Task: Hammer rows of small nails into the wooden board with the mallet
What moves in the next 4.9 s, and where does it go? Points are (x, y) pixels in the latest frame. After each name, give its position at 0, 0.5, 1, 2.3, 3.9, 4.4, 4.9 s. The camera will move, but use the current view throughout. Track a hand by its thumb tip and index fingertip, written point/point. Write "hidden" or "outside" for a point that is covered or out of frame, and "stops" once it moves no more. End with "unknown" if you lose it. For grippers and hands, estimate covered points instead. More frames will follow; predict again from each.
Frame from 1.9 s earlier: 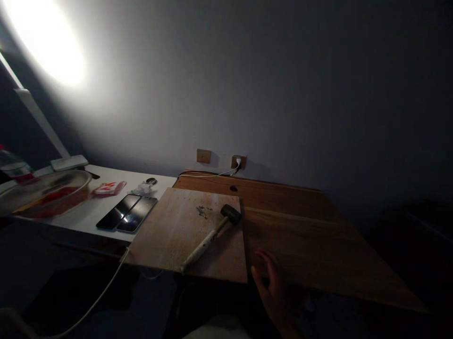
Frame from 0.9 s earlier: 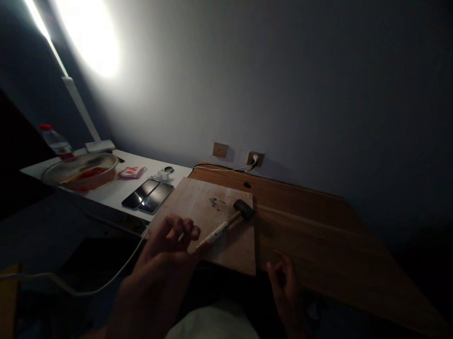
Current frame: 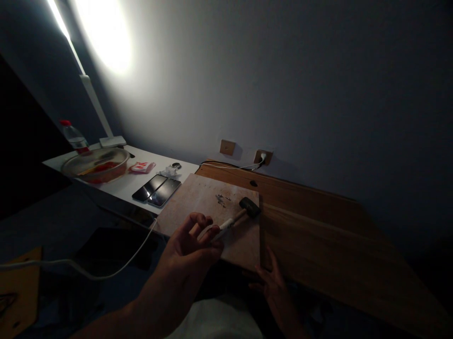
square wooden board: (216, 218) (216, 218) (217, 219) (247, 237) (264, 246) (264, 242) (264, 242)
left hand: (221, 251)/(204, 222) (219, 247)/(201, 224) (200, 227)/(190, 220) unknown
right hand: (256, 263)/(266, 247) (256, 262)/(267, 246) (256, 263)/(267, 246) (303, 289)/(307, 271) (329, 301)/(334, 284) unknown

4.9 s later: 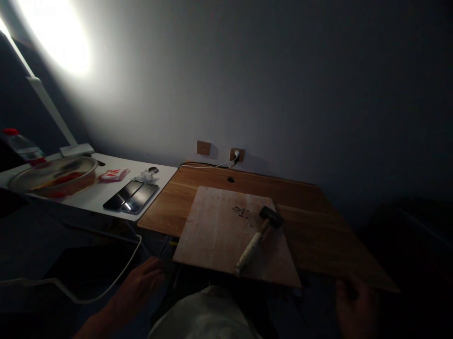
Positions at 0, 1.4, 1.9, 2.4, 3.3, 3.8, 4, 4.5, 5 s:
black-headed mallet with pale handle: (258, 236) (274, 240) (278, 241) (283, 238) (277, 236) (276, 236) (276, 235) (271, 225) hidden
left hand: (165, 272)/(170, 278) (252, 220)/(256, 221) (250, 210)/(254, 209) (257, 208)/(263, 206) (256, 203)/(261, 202) (257, 204)/(263, 202) (258, 204)/(262, 201) (256, 203)/(258, 203) (256, 203)/(259, 203)
right hand: (335, 274)/(337, 274) (277, 233)/(274, 223) (280, 233)/(275, 224) (284, 232)/(288, 223) (277, 233)/(280, 223) (274, 234)/(281, 221) (273, 231)/(280, 219) (268, 224)/(277, 208) unknown

